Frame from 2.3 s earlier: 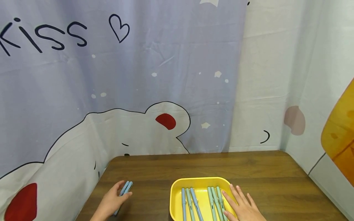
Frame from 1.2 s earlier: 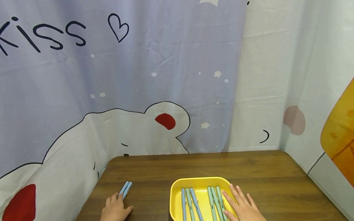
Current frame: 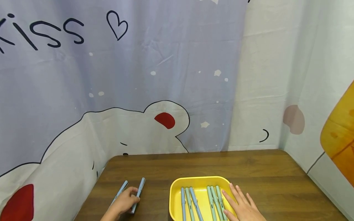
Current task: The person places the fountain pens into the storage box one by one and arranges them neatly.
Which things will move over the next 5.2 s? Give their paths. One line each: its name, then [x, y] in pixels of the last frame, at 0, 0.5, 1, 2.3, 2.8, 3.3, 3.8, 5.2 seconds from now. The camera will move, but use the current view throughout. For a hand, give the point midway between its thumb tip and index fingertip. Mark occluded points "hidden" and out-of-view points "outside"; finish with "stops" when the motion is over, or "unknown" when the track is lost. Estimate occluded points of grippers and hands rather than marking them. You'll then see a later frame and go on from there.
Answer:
light blue fountain pen: [138, 195] [148, 193] [156, 194] [177, 193] [185, 197] [193, 197] [199, 199] [206, 203]
left hand: [139, 193] [148, 189] [157, 191] [179, 191] [186, 194] [193, 196] [200, 198] [207, 204]

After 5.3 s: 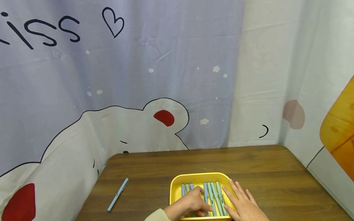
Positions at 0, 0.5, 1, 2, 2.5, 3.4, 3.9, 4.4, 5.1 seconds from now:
light blue fountain pen: [118, 195] [118, 195] [118, 195] [118, 195] [118, 195] [123, 194] [132, 188] [148, 188] [167, 190]
left hand: [207, 200] [196, 189] [171, 177] [127, 187] [120, 189] [122, 192] [132, 187] [148, 186] [167, 188]

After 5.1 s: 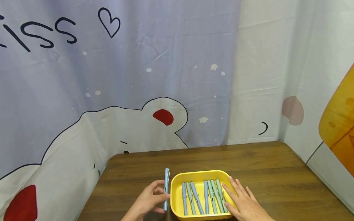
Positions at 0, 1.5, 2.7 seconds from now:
light blue fountain pen: [166, 189] [190, 193] hidden
left hand: [167, 187] [190, 192] unknown

